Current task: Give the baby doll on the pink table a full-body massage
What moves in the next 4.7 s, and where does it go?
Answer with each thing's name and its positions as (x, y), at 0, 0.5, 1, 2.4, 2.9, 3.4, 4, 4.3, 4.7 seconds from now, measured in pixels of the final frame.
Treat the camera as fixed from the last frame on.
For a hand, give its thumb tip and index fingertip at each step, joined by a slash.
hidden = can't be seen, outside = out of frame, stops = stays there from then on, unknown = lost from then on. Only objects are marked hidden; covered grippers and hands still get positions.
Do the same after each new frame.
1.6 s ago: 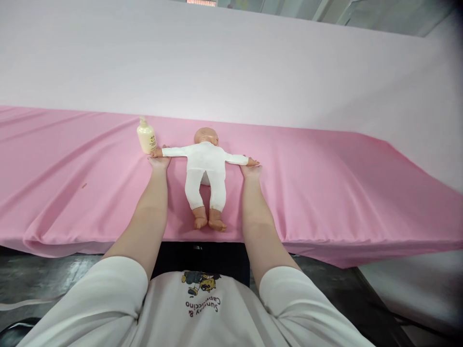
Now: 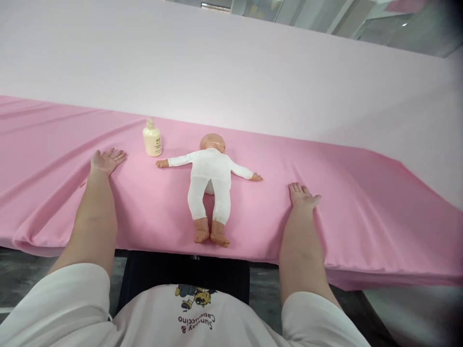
left hand: (99, 149)/(114, 148) (76, 150)/(92, 149) (108, 131)/(105, 124) (159, 119)/(165, 109) (222, 146)/(223, 137) unknown
right hand: (313, 191)/(311, 185) (326, 200)/(330, 199) (308, 124)/(314, 126) (156, 124)/(155, 117) (234, 109)/(223, 96) (274, 104)/(274, 84) (220, 136)/(224, 132) (213, 142)/(214, 140) (206, 145)/(215, 137)

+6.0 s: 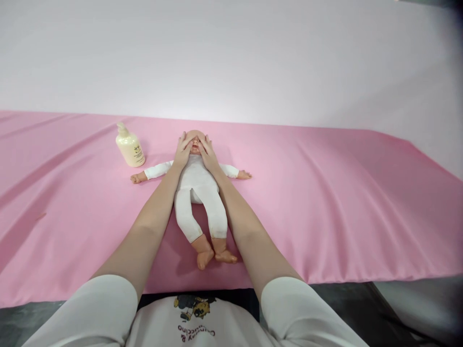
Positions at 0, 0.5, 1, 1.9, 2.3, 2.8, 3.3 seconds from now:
left hand: (193, 140)/(194, 135) (194, 140)/(193, 134) (193, 140)/(193, 134) (191, 139)/(188, 132) (192, 139)/(188, 132) (192, 140)/(191, 133) (184, 136)/(188, 135)
right hand: (200, 144)/(198, 135) (201, 144)/(199, 135) (201, 144)/(201, 136) (203, 142)/(206, 137) (202, 143)/(205, 137) (202, 143)/(200, 136) (207, 138)/(205, 137)

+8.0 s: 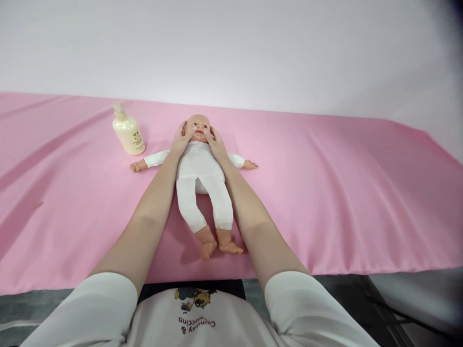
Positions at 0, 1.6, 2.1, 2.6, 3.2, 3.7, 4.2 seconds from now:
left hand: (197, 126)/(189, 120) (189, 122)/(189, 120) (194, 124)/(189, 119) (185, 121)/(188, 120) (195, 128)/(188, 119) (189, 123)/(188, 120) (185, 123)/(188, 121)

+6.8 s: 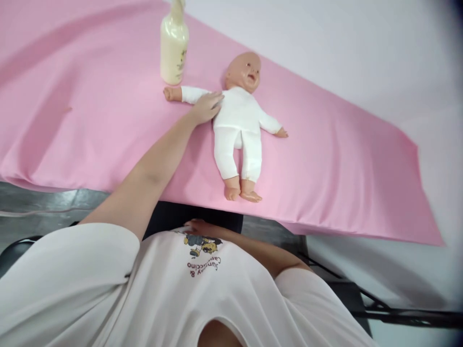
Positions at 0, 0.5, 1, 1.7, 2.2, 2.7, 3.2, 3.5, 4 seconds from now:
left hand: (219, 107)/(224, 98) (215, 106)/(221, 98) (214, 104)/(219, 97) (193, 61)/(206, 65) unknown

